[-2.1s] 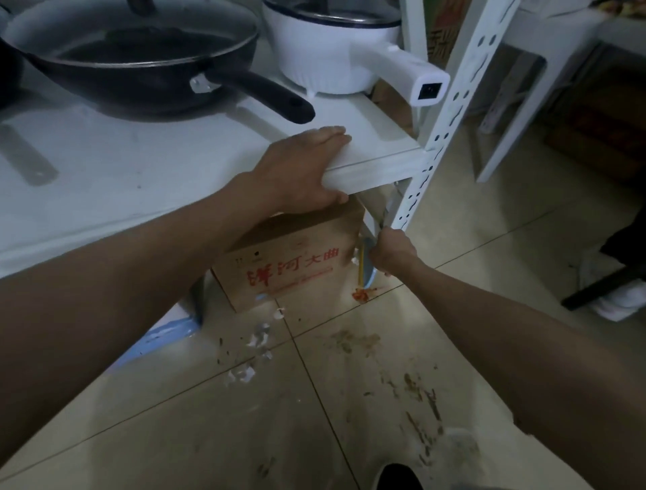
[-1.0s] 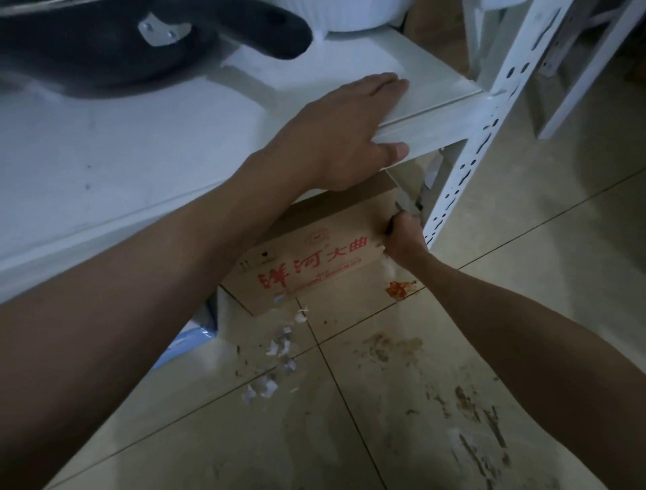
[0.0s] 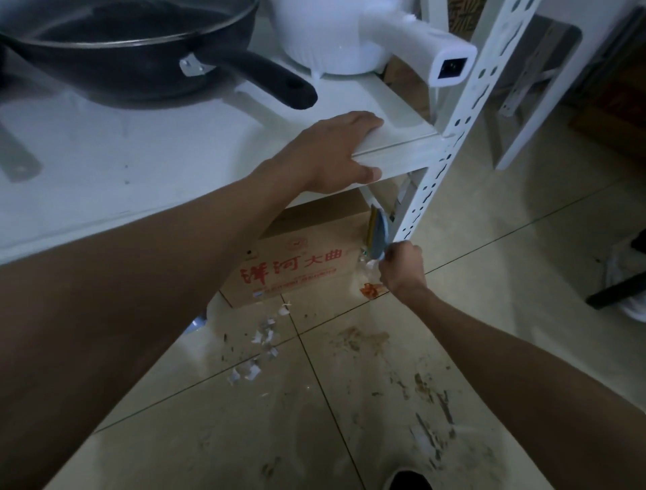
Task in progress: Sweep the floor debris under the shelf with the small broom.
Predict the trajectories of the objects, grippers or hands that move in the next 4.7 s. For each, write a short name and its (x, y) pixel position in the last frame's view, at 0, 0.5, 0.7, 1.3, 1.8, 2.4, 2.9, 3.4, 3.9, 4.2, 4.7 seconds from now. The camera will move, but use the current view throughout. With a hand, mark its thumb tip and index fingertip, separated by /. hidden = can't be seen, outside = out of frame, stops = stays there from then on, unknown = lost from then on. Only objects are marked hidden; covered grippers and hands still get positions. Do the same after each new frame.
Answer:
small blue hand broom with yellow bristles: (378, 232) (368, 240) (370, 240) (372, 274) (371, 236) (378, 279) (378, 241) (388, 269) (368, 283) (333, 300) (368, 272)
right hand: (392, 261)/(386, 262) (374, 242)/(370, 241) (371, 254)/(375, 251) (382, 300)/(382, 303) (377, 253)/(375, 257) (391, 308)/(390, 310) (393, 262)/(391, 262) (401, 287)/(399, 293) (356, 298)/(348, 293) (321, 317)/(315, 313) (380, 295)/(373, 291)

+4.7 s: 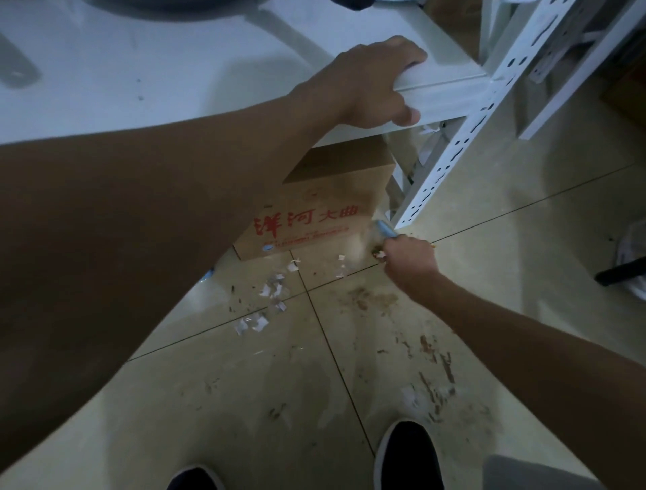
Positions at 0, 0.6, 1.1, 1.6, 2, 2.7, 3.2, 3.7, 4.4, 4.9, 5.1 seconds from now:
small blue hand broom with yellow bristles: (387, 230) (336, 269) (394, 224) (325, 264) (286, 289) (333, 257) (285, 279) (285, 256) (232, 300) (278, 257) (290, 281)
bunch of white paper scraps: (265, 300) (265, 300) (265, 300) (265, 300) (265, 300) (265, 300) (265, 300) (265, 300) (208, 352) (36, 451) (36, 451)
left hand: (418, 114)/(421, 49) (420, 113)/(421, 50) (419, 114)/(420, 50) (419, 113)/(419, 47) (402, 117)/(412, 59) (379, 115)/(391, 64) (311, 128)/(328, 67) (235, 150)/(237, 76) (235, 153)/(238, 82) stops
right hand: (397, 254)/(389, 250) (341, 307)/(339, 298) (410, 246)/(412, 240) (335, 293)/(334, 285) (307, 341)/(308, 321) (343, 286)/(342, 281) (303, 290)/(302, 287) (304, 265)/(304, 257) (245, 326)/(242, 316) (299, 273)/(284, 256) (294, 304)/(293, 289)

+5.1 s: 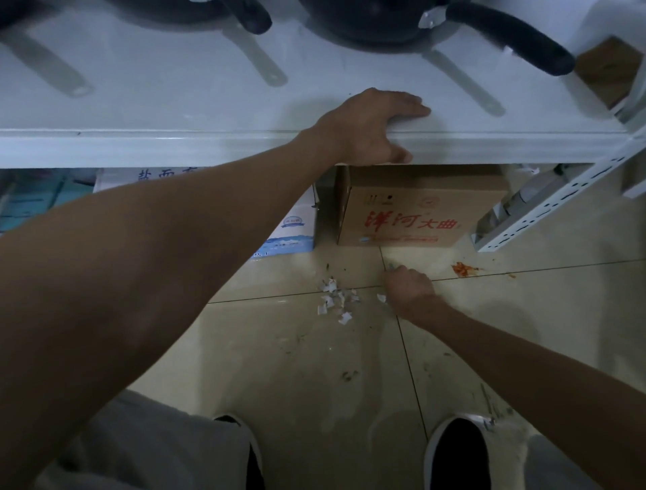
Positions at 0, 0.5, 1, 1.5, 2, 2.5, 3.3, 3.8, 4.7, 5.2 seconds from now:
small blue hand broom with yellow bristles: (393, 268) (327, 267) (365, 247) (342, 263) (404, 269) (317, 284) (313, 293) (317, 266) (264, 100) (283, 205)
left hand: (409, 156)/(420, 105) (409, 155)/(420, 105) (409, 155)/(420, 106) (409, 155)/(421, 104) (409, 157)/(420, 106) (407, 156)/(418, 106) (407, 156)/(419, 106) (397, 124)/(404, 83) (155, 60)/(169, 44) (180, 99)/(196, 73)
right hand: (394, 287)/(392, 276) (325, 282)/(322, 279) (377, 266)/(368, 256) (364, 316)/(367, 298) (405, 286)/(403, 284) (308, 302)/(306, 302) (344, 344)/(334, 328) (347, 254)/(350, 268) (320, 90)/(314, 94) (326, 153)/(325, 167)

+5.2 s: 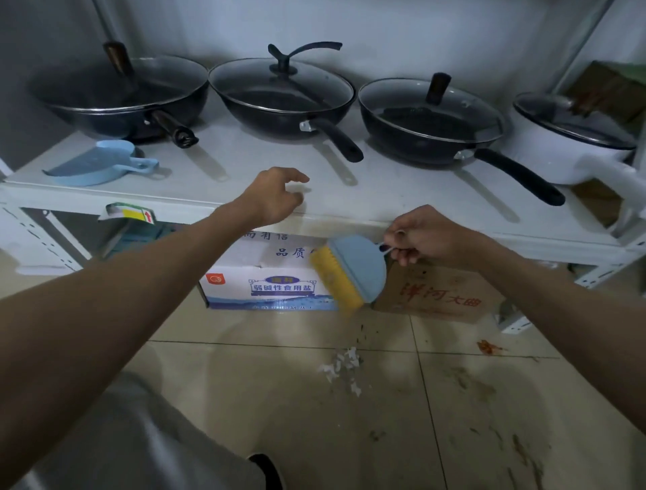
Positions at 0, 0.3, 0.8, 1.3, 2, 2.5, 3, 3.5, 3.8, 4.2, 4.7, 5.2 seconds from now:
small blue hand broom with yellow bristles: (353, 270) (371, 325) (376, 334) (372, 345) (388, 335) (375, 302) (352, 248) (365, 249) (370, 251) (395, 224) (385, 201) (388, 199)
left hand: (297, 194)/(307, 179) (353, 209)/(350, 185) (369, 229)/(364, 191) (367, 231)/(363, 192) (367, 231)/(364, 192) (345, 227)/(352, 200) (323, 200)/(328, 199) (337, 245)/(347, 241) (335, 241)/(346, 251) (314, 295)/(320, 300) (332, 345)/(329, 345) (318, 328)/(316, 331)
right hand: (389, 238)/(387, 247) (388, 308)/(381, 309) (396, 342)/(388, 332) (397, 359)/(385, 348) (417, 336)/(407, 334) (416, 295)/(407, 301) (403, 242)/(396, 244) (418, 246)/(410, 248) (422, 248)/(415, 249) (450, 228)/(442, 230) (425, 199)/(419, 199) (432, 186)/(427, 182)

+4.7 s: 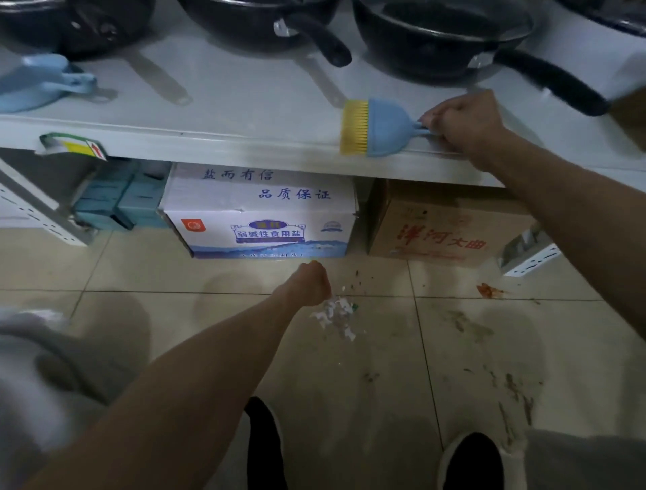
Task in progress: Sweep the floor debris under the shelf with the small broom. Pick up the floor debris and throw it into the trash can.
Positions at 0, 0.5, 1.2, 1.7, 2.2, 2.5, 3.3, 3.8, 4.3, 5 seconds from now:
trash can lined with a white and pink plastic bag: hidden outside outside outside (2, 384) (139, 327) (187, 304) stops
left hand: (323, 292)/(320, 291) (306, 274)/(304, 278) outside outside outside (77, 281)/(96, 257) (248, 219)/(258, 195) (337, 333)/(315, 308) (347, 324)/(328, 300) (346, 326)/(330, 301)
right hand: (429, 118)/(421, 119) (438, 96)/(433, 93) (62, 237)/(69, 251) outside (57, 305)/(65, 285) (183, 258)/(184, 243) (355, 263)/(357, 268) (372, 304)/(369, 284) (341, 309)/(344, 295) (343, 322)/(337, 296)

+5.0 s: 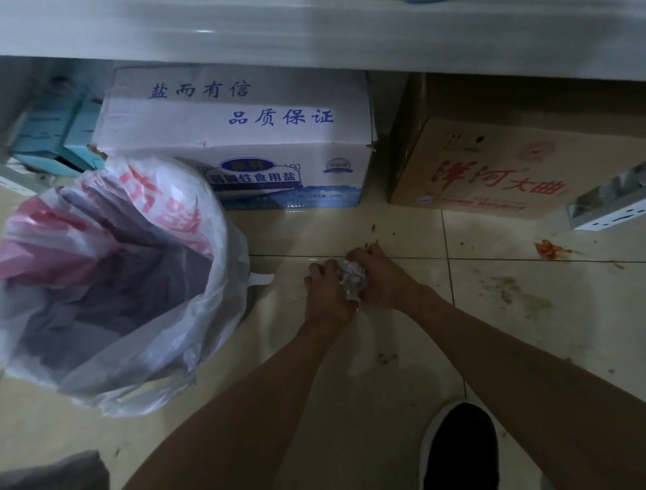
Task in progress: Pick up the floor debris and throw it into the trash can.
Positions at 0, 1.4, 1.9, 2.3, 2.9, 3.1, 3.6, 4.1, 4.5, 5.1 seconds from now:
bunch of white paper scraps: (351, 279) (295, 179) (171, 257) (173, 272) (175, 291) stops
left hand: (356, 298)/(337, 265) (281, 181)/(268, 183) (112, 251)/(103, 244) (154, 190)/(166, 171) (332, 273)/(334, 248) (340, 280)/(340, 251) (352, 276)/(352, 260) (343, 282)/(350, 279) (342, 274)/(342, 268) (334, 274)/(339, 274)
right hand: (354, 291)/(347, 258) (276, 191)/(281, 186) (126, 234)/(123, 235) (170, 178)/(177, 183) (394, 253)/(398, 253) (381, 281)/(383, 274) (358, 284)/(361, 279) (360, 284)/(361, 278) (365, 285)/(358, 276) (368, 286)/(366, 278)

